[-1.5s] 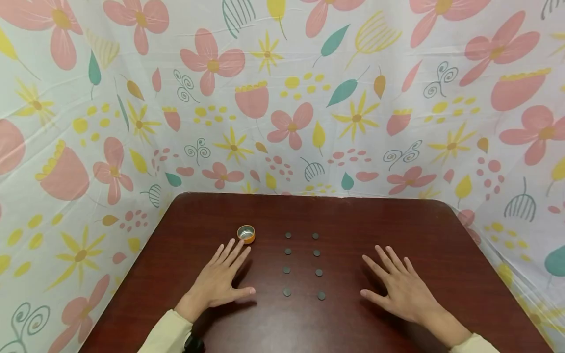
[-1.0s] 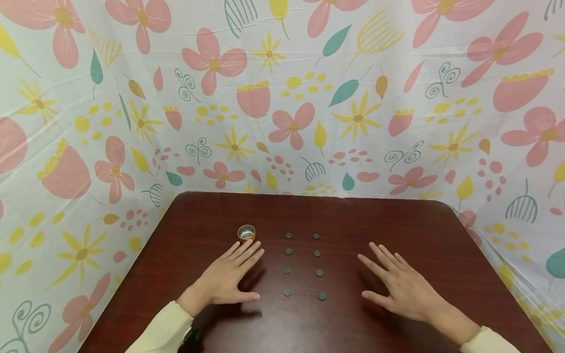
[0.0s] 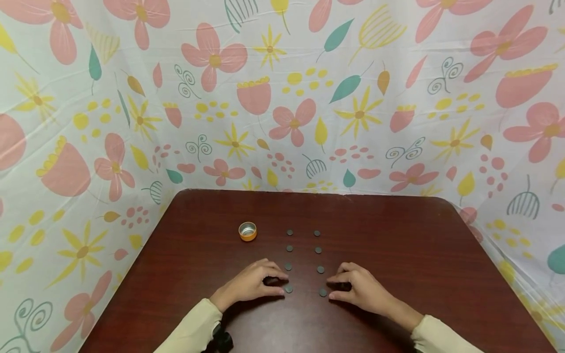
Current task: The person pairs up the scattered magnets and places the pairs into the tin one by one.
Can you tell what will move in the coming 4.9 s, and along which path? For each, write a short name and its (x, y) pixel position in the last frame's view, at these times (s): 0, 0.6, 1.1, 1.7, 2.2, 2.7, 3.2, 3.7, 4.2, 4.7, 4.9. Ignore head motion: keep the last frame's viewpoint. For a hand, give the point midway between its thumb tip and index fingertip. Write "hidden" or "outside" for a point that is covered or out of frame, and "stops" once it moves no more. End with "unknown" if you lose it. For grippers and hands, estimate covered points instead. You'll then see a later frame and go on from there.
small dark round magnet: (289, 289) (289, 289) (299, 289) (304, 289) stops
small dark round magnet: (323, 292) (321, 291) (314, 290) (309, 289) (308, 289) (306, 289) (306, 289) (306, 288) stops
left hand: (297, 286) (299, 288) (308, 289) (312, 289) (311, 289) (292, 249) (261, 227) stops
right hand: (336, 290) (330, 292) (323, 291) (319, 291) (319, 291) (316, 288) (315, 285) (310, 289) (310, 292) (311, 288) (313, 288)

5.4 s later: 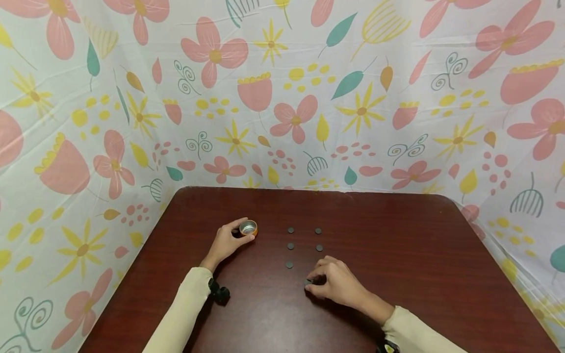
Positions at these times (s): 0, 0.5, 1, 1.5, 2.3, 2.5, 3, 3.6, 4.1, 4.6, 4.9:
small dark round magnet: (307, 282) (301, 275) (284, 252) (265, 224) (246, 226) (245, 227) hidden hidden hidden hidden hidden
small dark round magnet: (310, 282) (305, 275) (288, 251) (267, 224) (248, 225) (248, 226) hidden hidden hidden hidden hidden
left hand: (260, 228) (260, 228) (260, 228) (260, 227) (260, 227) (259, 226) (260, 227) (256, 224) (282, 238) (295, 260) (298, 265)
right hand: (315, 285) (310, 277) (293, 254) (273, 227) (254, 224) (255, 227) (260, 221) (308, 209) (338, 226) (338, 254) (334, 265)

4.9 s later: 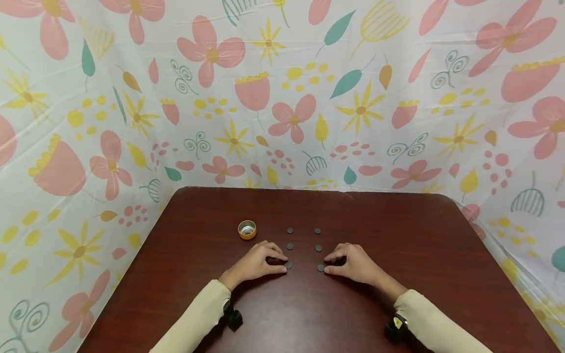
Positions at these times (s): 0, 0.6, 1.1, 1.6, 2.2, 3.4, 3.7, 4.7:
small dark round magnet: (289, 265) (290, 265) (298, 265) (303, 264) (302, 266) (302, 264) (302, 264) (289, 244)
small dark round magnet: (320, 268) (319, 267) (312, 266) (307, 265) (307, 266) (307, 264) (307, 264) (293, 244)
left hand: (297, 266) (299, 265) (307, 265) (311, 266) (299, 250) (258, 228) stops
right hand: (333, 265) (329, 269) (322, 268) (317, 268) (318, 262) (308, 267) (308, 266) (296, 248)

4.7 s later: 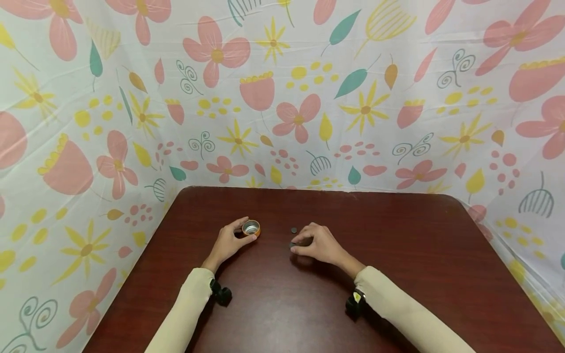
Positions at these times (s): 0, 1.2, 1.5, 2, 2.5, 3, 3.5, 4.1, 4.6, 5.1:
small dark round magnet: (293, 244) (250, 226) (249, 225) hidden hidden hidden hidden hidden hidden hidden
small dark round magnet: (297, 244) (253, 226) (253, 225) hidden hidden hidden hidden hidden hidden hidden
small dark round magnet: (294, 246) (294, 246) (294, 246) (294, 246) (294, 246) (294, 246) (294, 246) (295, 246) (303, 247) (306, 247)
small dark round magnet: (323, 247) (323, 247) (323, 247) (323, 247) (323, 247) (323, 247) (323, 247) (321, 247) (313, 247) (311, 247)
right hand: (300, 248) (261, 226) (261, 227) (277, 215) (317, 215) (333, 237) (333, 249) (330, 249) (321, 248) (320, 249)

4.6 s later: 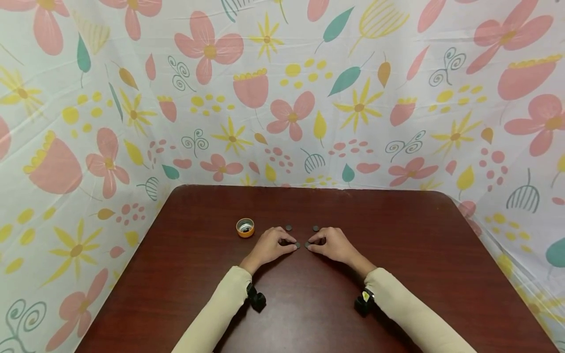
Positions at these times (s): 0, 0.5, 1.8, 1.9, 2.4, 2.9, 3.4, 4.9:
small dark round magnet: (298, 245) (300, 245) (299, 242) (299, 242) (300, 245) (301, 245) (301, 241) (284, 226)
small dark round magnet: (307, 244) (305, 245) (303, 242) (303, 242) (303, 244) (304, 244) (305, 240) (288, 225)
left hand: (306, 245) (308, 245) (261, 220) (258, 222) stops
right hand: (316, 245) (314, 246) (305, 244) (305, 245) (306, 247) (309, 246) (309, 242) (293, 228)

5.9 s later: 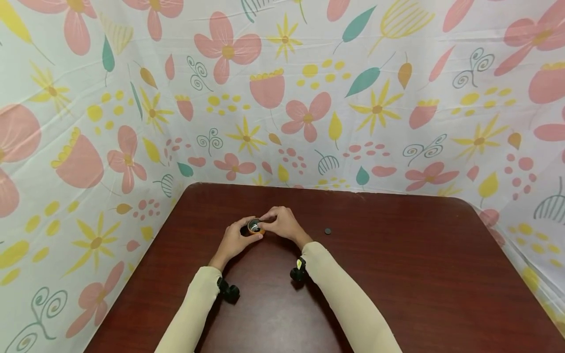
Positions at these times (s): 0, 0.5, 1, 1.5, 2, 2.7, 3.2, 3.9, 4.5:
small dark round magnet: (300, 229) (300, 229) (300, 229) (300, 229) (300, 229) (299, 228) (304, 229) (312, 230) (311, 229)
small dark round magnet: (328, 230) (328, 230) (328, 230) (328, 230) (328, 230) (329, 230) (325, 229) (317, 230) (316, 230)
left hand: (268, 225) (268, 226) (268, 225) (284, 218) (307, 225) (310, 230) (314, 229) (321, 230) (316, 224)
right hand: (267, 223) (270, 222) (305, 217) (341, 226) (340, 229) (337, 232) (333, 232) (325, 231) (329, 227)

